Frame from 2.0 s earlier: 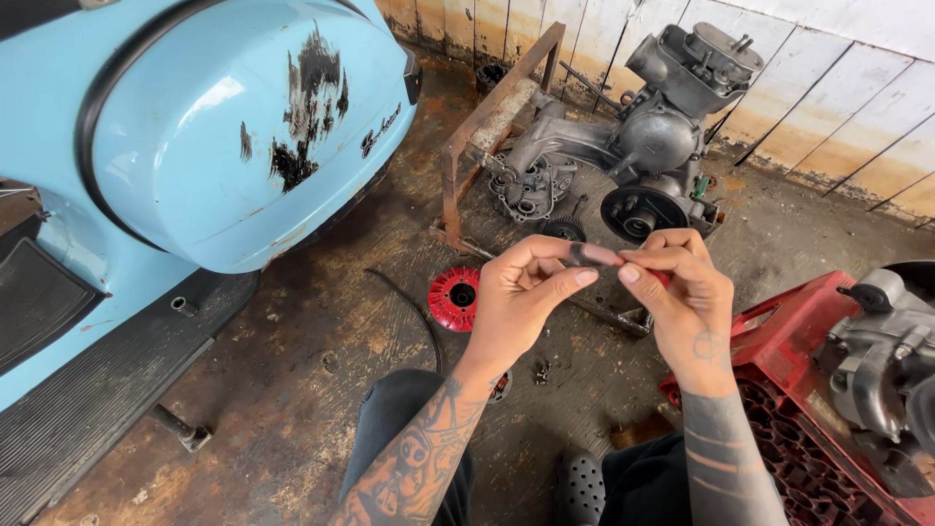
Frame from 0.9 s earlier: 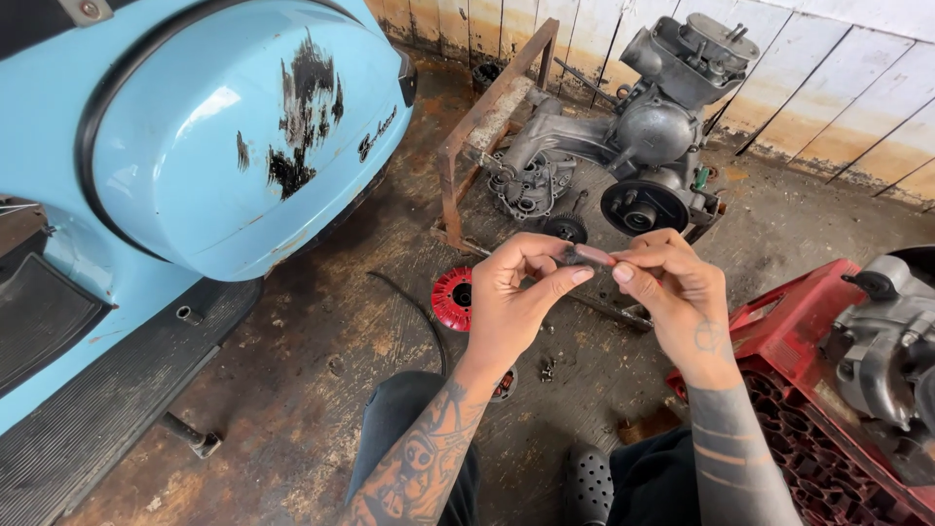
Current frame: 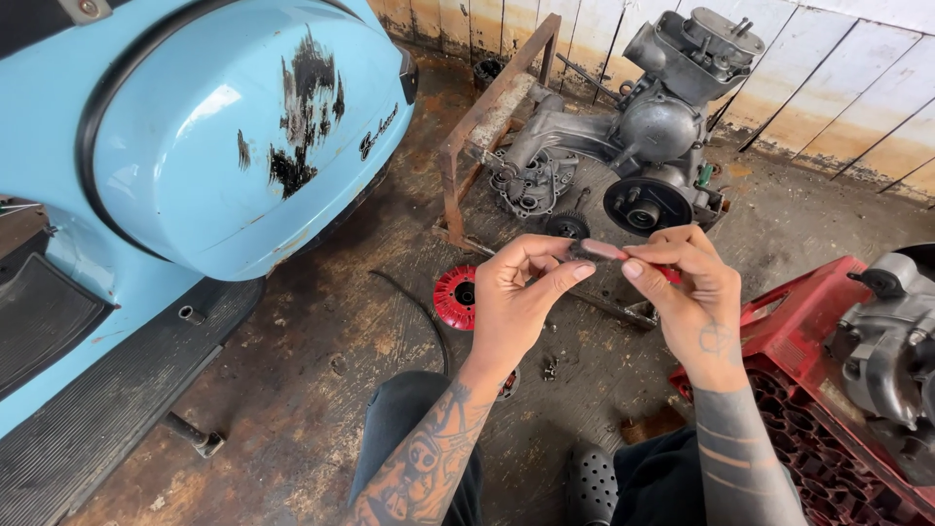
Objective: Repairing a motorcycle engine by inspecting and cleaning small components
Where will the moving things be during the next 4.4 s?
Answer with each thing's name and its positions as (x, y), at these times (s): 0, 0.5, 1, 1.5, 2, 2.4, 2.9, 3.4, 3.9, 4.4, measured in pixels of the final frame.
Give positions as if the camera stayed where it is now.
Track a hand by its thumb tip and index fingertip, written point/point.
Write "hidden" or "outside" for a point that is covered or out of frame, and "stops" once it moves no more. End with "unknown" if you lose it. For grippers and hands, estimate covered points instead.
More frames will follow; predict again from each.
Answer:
red-handled brush: (621, 256) (616, 257) (612, 264) (616, 266) (621, 265) (619, 267) (640, 238) (630, 263) (647, 273) (653, 280)
small metal washer: (577, 259) (583, 268) (577, 266) (581, 273) (586, 273) (574, 268) (578, 263) (599, 272) (597, 275) (591, 278)
left hand: (591, 272)/(574, 249) (594, 277)/(582, 253) (588, 275)/(575, 251) (597, 280)/(584, 251) (596, 282)/(588, 258) (583, 279)/(571, 253) (582, 274)/(575, 256) (590, 279)/(599, 265) (592, 278)/(601, 259) (600, 292)/(601, 261)
right hand: (625, 266)/(626, 252) (623, 266)/(620, 255) (614, 271)/(614, 257) (619, 277)/(618, 264) (628, 271)/(625, 259) (622, 278)/(622, 264) (651, 253)/(642, 253) (614, 264)/(602, 281) (605, 280)/(606, 273) (603, 286)/(601, 275)

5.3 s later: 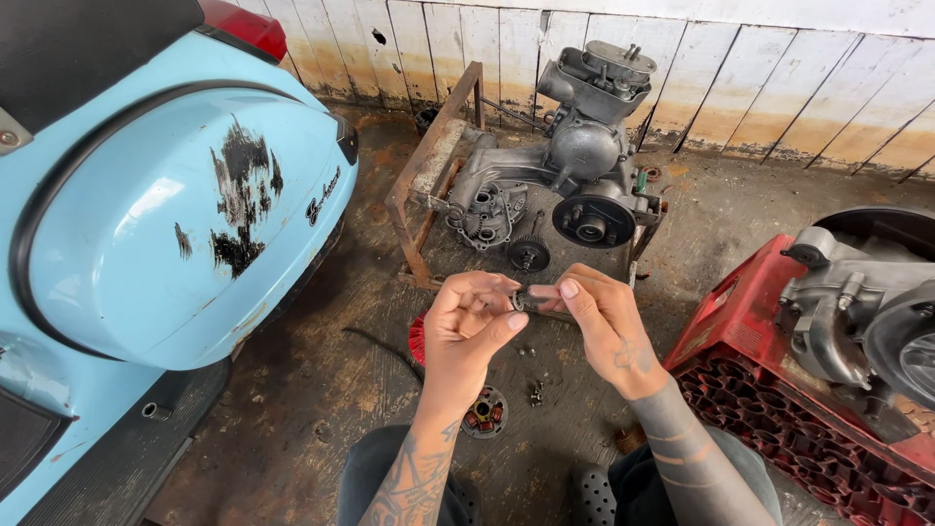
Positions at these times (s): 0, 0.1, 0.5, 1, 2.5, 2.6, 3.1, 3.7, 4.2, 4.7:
red-handled brush: (551, 292) (545, 297) (543, 299) (547, 301) (548, 301) (551, 294) (552, 298) (555, 293) (550, 309) (552, 316)
left hand: (523, 316)/(498, 281) (532, 320)/(504, 274) (525, 312)/(496, 264) (535, 315)/(503, 267) (535, 314)/(494, 260) (533, 317)/(491, 263) (537, 318)/(490, 256) stops
right hand: (568, 277)/(550, 321) (566, 281)/(531, 319) (563, 281)/(525, 315) (561, 286)/(526, 315) (564, 286)/(547, 325) (562, 281)/(550, 317) (566, 287)/(551, 326) (572, 285)/(559, 321) (566, 296)/(539, 329) (566, 303)/(550, 339)

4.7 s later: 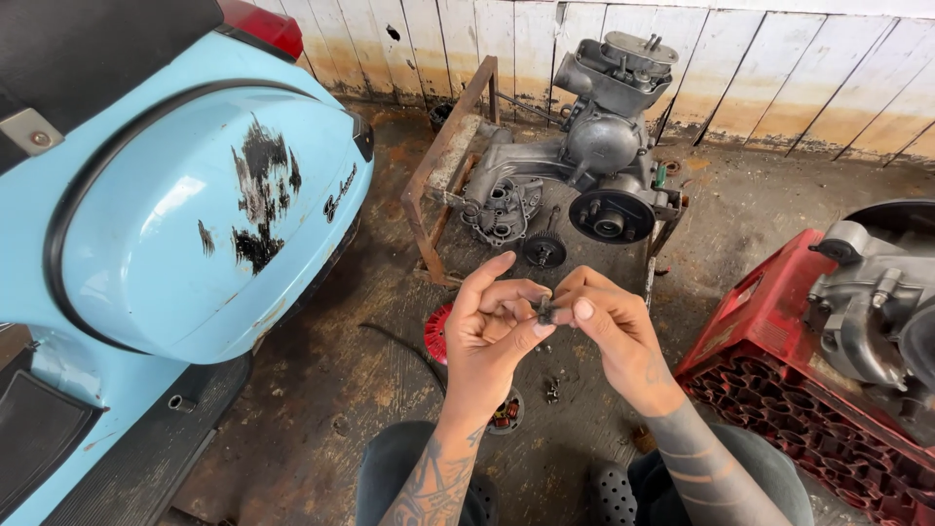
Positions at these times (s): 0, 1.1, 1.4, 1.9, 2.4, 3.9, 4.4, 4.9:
red-handled brush: (564, 314) (563, 316) (566, 314) (565, 305) (568, 297) (563, 306) (569, 294) (574, 288)
right hand: (578, 302)/(562, 338) (577, 301)/(550, 327) (579, 300)/(550, 323) (583, 291)/(549, 312) (584, 284)/(556, 306) (576, 295)/(556, 322) (583, 283)/(585, 320) (589, 281)/(590, 319)

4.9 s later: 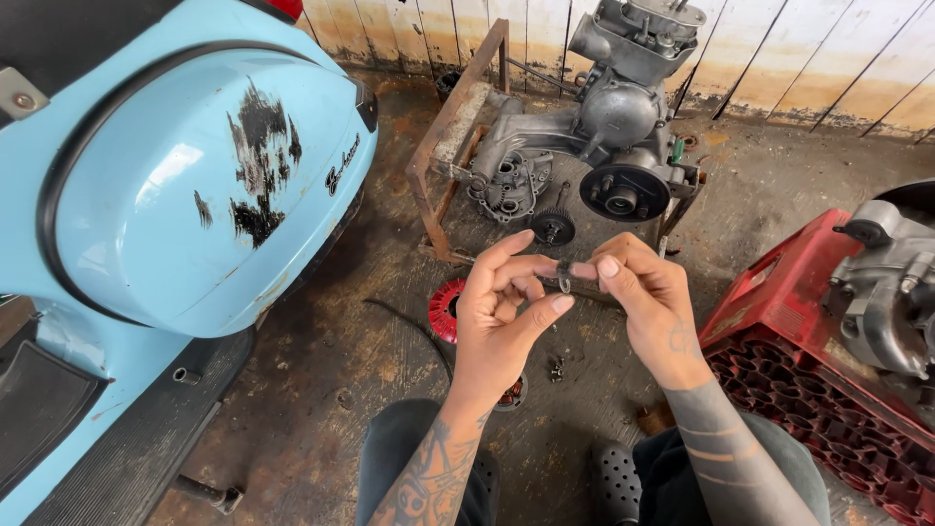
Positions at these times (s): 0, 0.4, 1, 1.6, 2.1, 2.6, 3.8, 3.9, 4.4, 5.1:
red-handled brush: (587, 270) (581, 287) (583, 290) (585, 283) (588, 279) (599, 262) (591, 275) (597, 263) (596, 276) (597, 262)
left hand: (567, 301)/(529, 236) (568, 303)/(531, 238) (568, 301)/(533, 237) (569, 301)/(532, 237) (579, 299)/(539, 233) (574, 300)/(545, 233) (575, 302)/(542, 234) (575, 302)/(542, 233) (574, 299)/(545, 233) (578, 299)/(564, 258)
right hand: (604, 263)/(604, 303) (595, 275)/(598, 318) (597, 277)/(602, 323) (607, 269)/(601, 315) (601, 269)/(599, 305) (614, 254)/(604, 272) (606, 269)/(605, 289) (612, 257)/(605, 277) (607, 267)/(590, 279) (614, 256)/(607, 278)

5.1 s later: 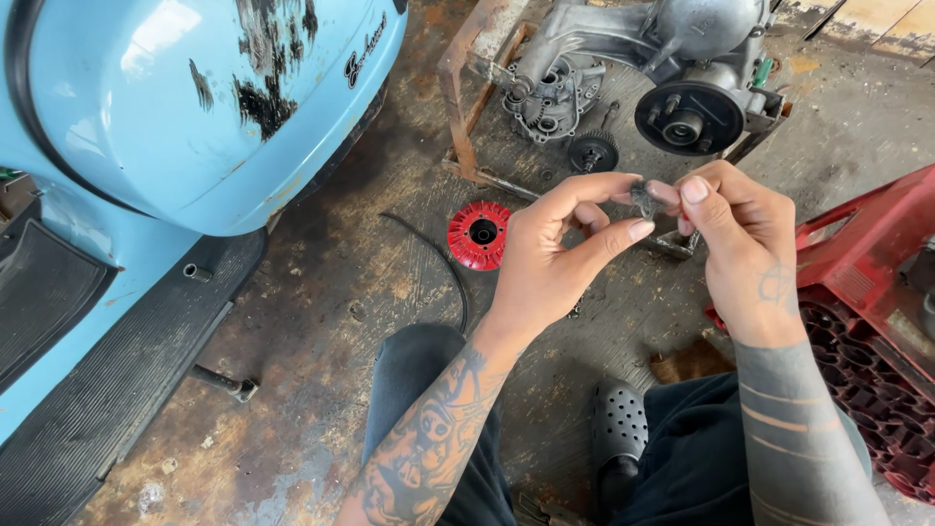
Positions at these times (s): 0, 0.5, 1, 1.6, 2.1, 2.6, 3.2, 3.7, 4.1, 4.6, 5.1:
red-handled brush: (668, 193) (655, 202) (654, 205) (651, 206) (646, 210) (654, 198) (650, 200) (655, 194) (650, 208) (704, 182) (679, 193)
small metal washer: (644, 209) (635, 210) (631, 210) (633, 213) (626, 215) (627, 210) (626, 212) (631, 209) (618, 213) (603, 201) (622, 211)
left hand: (642, 236)/(632, 183) (638, 240)/(626, 175) (633, 233)/(620, 174) (640, 238)/(630, 186) (638, 235)/(623, 180) (639, 233)/(620, 176) (641, 234)/(622, 177) (641, 232)/(624, 175) (629, 229)/(612, 169) (591, 215)/(600, 187) (620, 222)/(618, 202)
right hand: (692, 186)/(677, 213) (679, 195)/(657, 214) (680, 198)/(668, 223) (677, 199)/(667, 226) (672, 195)/(667, 237) (676, 193)/(675, 238) (674, 191)/(671, 230) (682, 189)/(682, 233) (674, 200)/(673, 240) (732, 176)/(726, 202) (702, 184)/(698, 212)

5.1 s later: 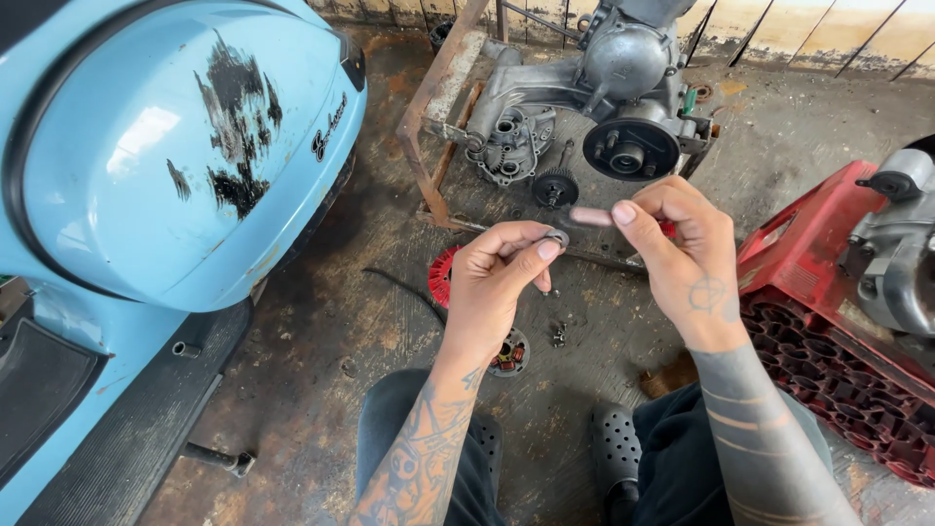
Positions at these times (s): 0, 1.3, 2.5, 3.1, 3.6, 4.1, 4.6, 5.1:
red-handled brush: (602, 218) (594, 233) (558, 232) (577, 226) (582, 231) (619, 205) (766, 194) (819, 220)
small metal washer: (557, 238) (560, 243) (532, 225) (549, 235) (557, 240) (512, 220) (417, 206) (490, 224)
left hand: (555, 248)/(553, 231) (565, 254)/(556, 224) (539, 241)/(530, 206) (557, 252)/(544, 227) (571, 254)/(554, 222) (518, 244)/(501, 208) (415, 220)/(403, 197) (483, 232)/(488, 217)
right hand: (618, 208)/(622, 232) (610, 220)/(614, 239) (579, 231)/(573, 258) (599, 221)/(601, 251) (601, 228)/(605, 255) (644, 197)/(659, 233) (784, 160)/(767, 160) (845, 187)/(824, 177)

